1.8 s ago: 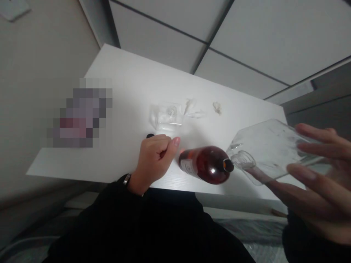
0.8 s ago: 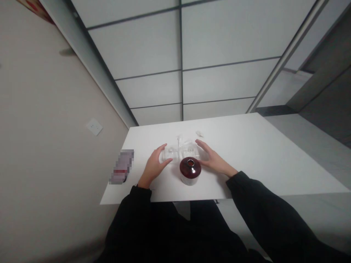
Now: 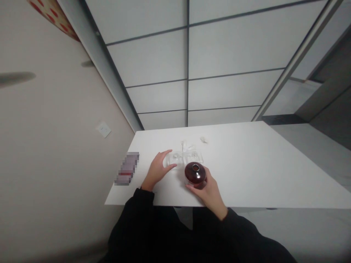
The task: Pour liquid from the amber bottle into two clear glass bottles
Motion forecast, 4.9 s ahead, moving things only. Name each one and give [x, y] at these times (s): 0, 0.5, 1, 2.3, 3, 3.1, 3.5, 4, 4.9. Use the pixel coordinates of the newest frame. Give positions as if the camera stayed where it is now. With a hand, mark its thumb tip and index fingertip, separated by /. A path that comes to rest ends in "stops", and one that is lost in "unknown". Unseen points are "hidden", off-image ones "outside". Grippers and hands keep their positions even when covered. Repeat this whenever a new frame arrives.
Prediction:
amber bottle: [195, 175] [215, 179] [219, 172] [209, 171] stops
clear square glass bottle: [174, 159] [180, 172] [183, 174] [191, 178] stops
left hand: [175, 165]/[171, 152] [181, 180]/[178, 163] [183, 184]/[180, 168] [169, 171]/[171, 172] stops
right hand: [186, 185]/[195, 166] [206, 189]/[213, 169] [212, 183]/[221, 162] [212, 180]/[210, 159] [214, 177]/[208, 159] [214, 177]/[208, 159] [215, 175]/[207, 158] [216, 174]/[210, 162] [216, 174]/[209, 162]

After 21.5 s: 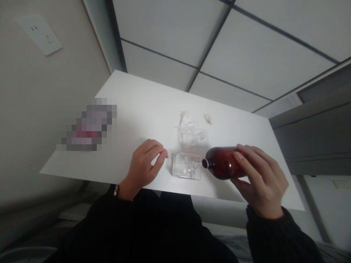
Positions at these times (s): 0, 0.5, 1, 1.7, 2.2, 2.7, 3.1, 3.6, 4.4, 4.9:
right hand: [227, 165]/[237, 153] [228, 165]/[236, 153] [228, 165]/[237, 153] [227, 164]/[236, 153] [227, 165]/[237, 154] [227, 164]/[237, 154] [228, 165]/[237, 156] [229, 165]/[237, 156] [227, 165]/[237, 156] [221, 169]/[237, 153]

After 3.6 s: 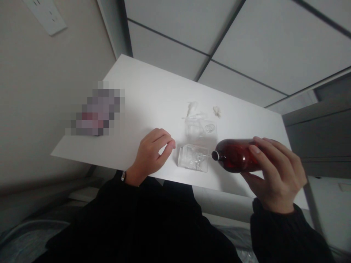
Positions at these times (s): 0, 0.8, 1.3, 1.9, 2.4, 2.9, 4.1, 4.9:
amber bottle: [240, 156] [240, 155] [236, 157] [254, 156] [250, 155] [252, 155] [249, 154] [247, 160]
clear square glass bottle: [202, 129] [202, 129] [202, 129] [202, 129] [202, 129] [202, 129] [199, 156] [201, 157]
clear square glass bottle: [193, 158] [193, 158] [193, 158] [191, 154] [176, 128] [184, 129] stops
left hand: [171, 141]/[172, 150] [172, 141]/[171, 150] [173, 144]/[176, 144] [188, 161]/[194, 133] [175, 134]/[179, 108] [189, 135]/[193, 103] [192, 167]/[207, 144] [177, 155]/[161, 166]
right hand: [238, 158]/[252, 148] [236, 158]/[252, 147] [229, 162]/[252, 145] [237, 161]/[269, 149] [235, 159]/[263, 148] [236, 159]/[265, 148] [232, 160]/[263, 148] [235, 163]/[270, 153]

